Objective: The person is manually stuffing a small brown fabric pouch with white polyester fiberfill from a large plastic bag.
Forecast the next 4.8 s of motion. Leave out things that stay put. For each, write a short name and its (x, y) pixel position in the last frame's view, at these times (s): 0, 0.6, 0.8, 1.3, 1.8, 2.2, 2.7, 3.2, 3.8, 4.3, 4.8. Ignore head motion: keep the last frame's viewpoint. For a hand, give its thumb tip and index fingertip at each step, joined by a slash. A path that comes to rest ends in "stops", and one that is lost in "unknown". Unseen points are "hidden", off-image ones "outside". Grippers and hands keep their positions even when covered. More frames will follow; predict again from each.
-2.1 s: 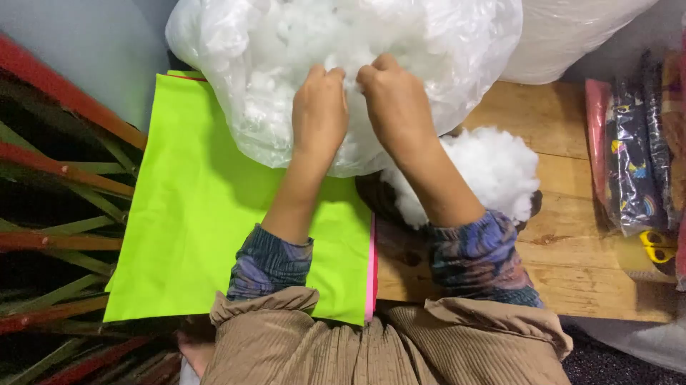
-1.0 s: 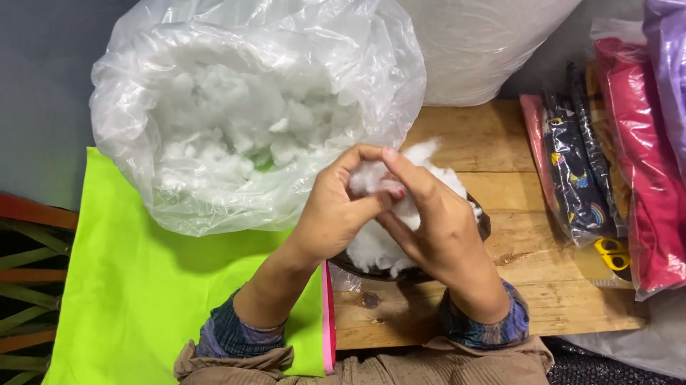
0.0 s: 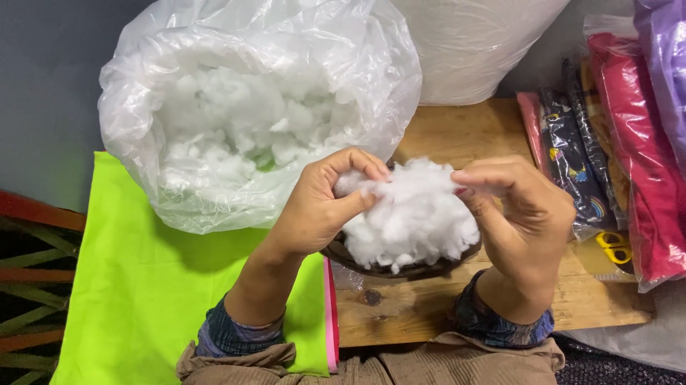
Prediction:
handful of white fiberfill: (384, 187) (336, 168) (346, 168) (395, 185) (401, 194) (395, 192) (387, 192) (347, 176) (399, 187) (393, 184) (403, 195)
left hand: (382, 191)/(379, 185) (345, 161)/(333, 162) (346, 165)/(334, 155) (390, 198)/(389, 199) (358, 184)/(368, 178) (425, 237)/(409, 161) (397, 195)/(393, 180) (370, 180)/(365, 173) (395, 205)/(406, 175) (392, 196)/(383, 180) (396, 203)/(404, 192)
right hand: (455, 181)/(459, 180) (535, 160)/(546, 151) (494, 182)/(511, 166) (399, 225)/(416, 170) (446, 204)/(453, 181) (419, 195)/(412, 194) (432, 187)/(428, 194) (520, 164)/(537, 161) (424, 215)/(418, 215) (451, 200)/(468, 176) (430, 204)/(426, 195)

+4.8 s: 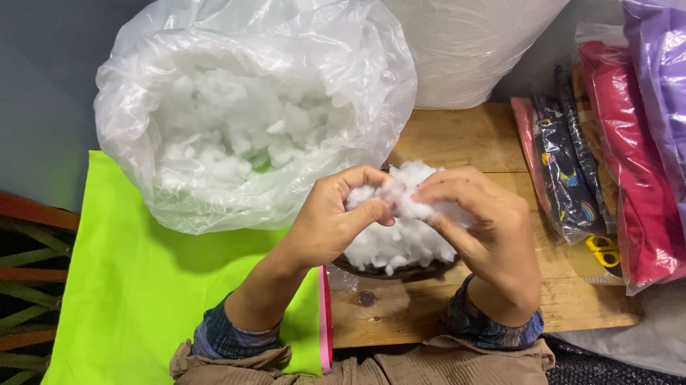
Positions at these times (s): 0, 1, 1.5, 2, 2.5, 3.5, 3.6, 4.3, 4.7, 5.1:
handful of white fiberfill: (397, 200) (405, 196) (413, 192) (402, 199) (414, 193) (413, 191) (432, 193) (407, 203) (399, 210) (441, 213)
left hand: (389, 207)/(397, 197) (384, 186)/(387, 194) (387, 199)/(386, 178) (391, 212)/(402, 178) (385, 195)/(383, 196) (380, 191)/(382, 185) (376, 193)/(380, 172) (374, 188)/(377, 181) (384, 204)/(383, 192) (366, 184)/(382, 184)
right hand: (423, 209)/(419, 201) (428, 204)/(431, 196) (455, 195)/(451, 200) (421, 195)/(426, 194) (461, 187)/(464, 185) (442, 201)/(455, 196) (461, 206)/(484, 187) (429, 214)/(427, 203) (405, 235)/(399, 230) (437, 220)/(446, 210)

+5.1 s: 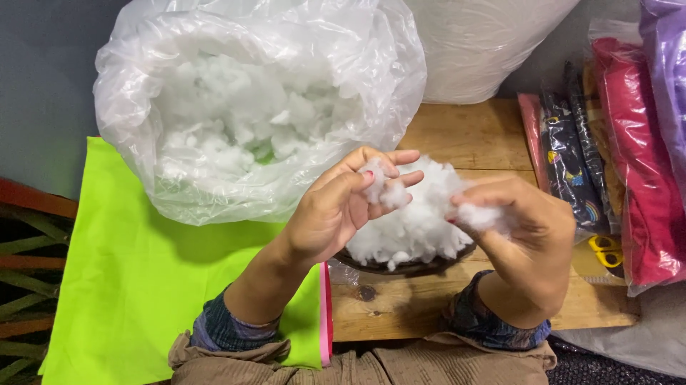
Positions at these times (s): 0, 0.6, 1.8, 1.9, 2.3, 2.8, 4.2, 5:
left hand: (374, 177)/(390, 178) (381, 183)/(395, 184) (394, 240)/(393, 210) (396, 239)/(387, 228) (434, 238)/(417, 187) (404, 246)/(391, 195) (317, 180)/(298, 138) (262, 127)/(256, 99)
right hand: (446, 216)/(456, 205) (444, 207)/(448, 198) (410, 205)/(411, 180) (398, 193)/(404, 172) (398, 212)/(405, 190) (413, 207)/(419, 196) (325, 195)/(324, 164) (280, 125)/(274, 114)

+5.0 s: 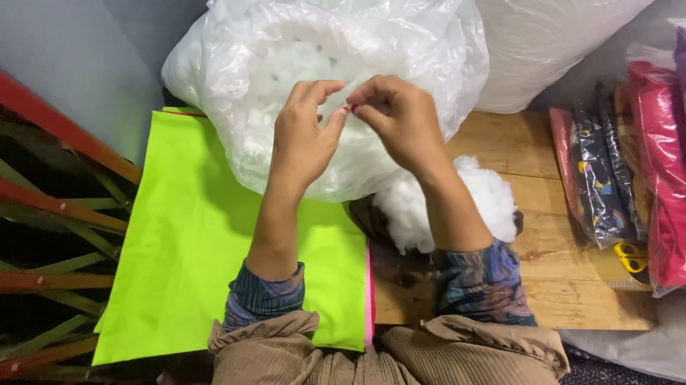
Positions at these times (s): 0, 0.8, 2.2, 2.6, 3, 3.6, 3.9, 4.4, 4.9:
handful of white fiberfill: (345, 105) (474, 146) (483, 153) (493, 158) (484, 149) (483, 147) (483, 153) (490, 154) (504, 155)
left hand: (343, 112)/(341, 86) (485, 150)/(488, 121) (466, 153)/(472, 144) (477, 154)/(473, 143) (466, 159)/(463, 144) (452, 160)/(460, 142) (458, 173)/(473, 153) (455, 167)/(473, 155) (468, 168)/(481, 143)
right hand: (356, 112)/(353, 102) (478, 176)/(482, 155) (522, 172)/(510, 154) (530, 177)/(530, 172) (613, 151)/(620, 157) (584, 148)/(591, 150) (513, 164)/(509, 142) (536, 166)/(535, 162) (563, 159)/(567, 157)

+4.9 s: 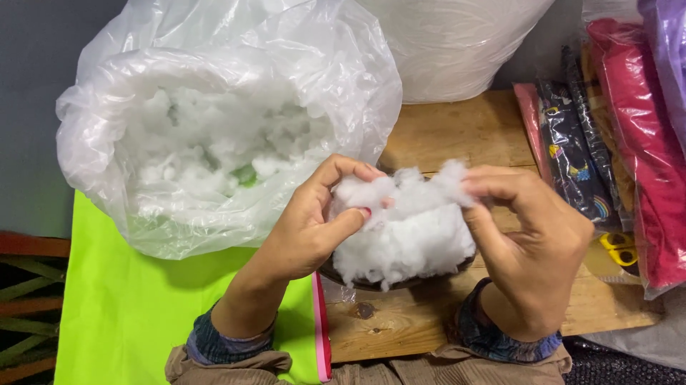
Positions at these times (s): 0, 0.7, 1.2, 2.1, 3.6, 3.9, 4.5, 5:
handful of white fiberfill: (399, 192) (381, 203) (394, 210) (401, 206) (391, 227) (408, 198) (391, 241) (428, 227)
left hand: (364, 211)/(372, 182) (391, 222)/(384, 192) (356, 233)/(383, 175) (360, 224)/(384, 169) (392, 234)/(386, 227) (346, 183)/(345, 222) (400, 257)/(403, 216) (389, 217)/(394, 209)
right hand: (467, 189)/(468, 189) (406, 221)/(410, 214) (456, 224)/(481, 190) (445, 214)/(473, 199) (418, 240)/(406, 224) (446, 209)/(451, 196) (418, 251)/(398, 237) (459, 230)/(453, 219)

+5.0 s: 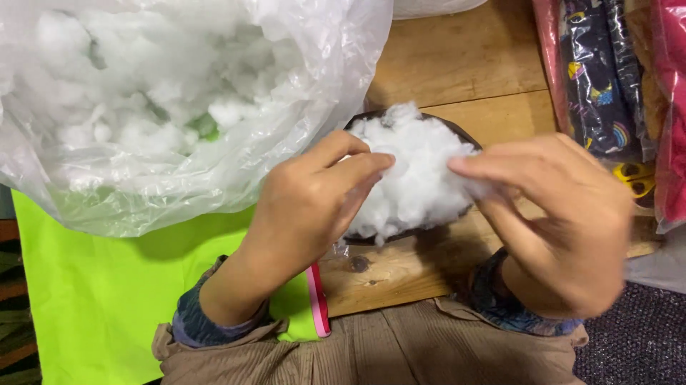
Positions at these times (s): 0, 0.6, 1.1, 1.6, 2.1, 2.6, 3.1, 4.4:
handful of white fiberfill: (429, 180) (387, 176) hidden hidden hidden hidden hidden hidden
small wisp of white fiberfill: hidden hidden hidden (369, 179) (409, 178) (418, 172) (320, 127) (452, 172)
left hand: (379, 170)/(386, 160) (371, 179)/(380, 162) (353, 181)/(371, 116) (364, 203)/(368, 177) (396, 192)/(402, 177) (383, 186)/(388, 180) (295, 113)/(307, 118) (380, 203)/(383, 163)
right hand: (466, 181)/(460, 168) (398, 186)/(392, 142) (393, 205)/(372, 147) (392, 198)/(382, 177) (431, 165)/(433, 165) (455, 164)/(457, 160) (457, 208)/(475, 150) (458, 176)/(458, 167)

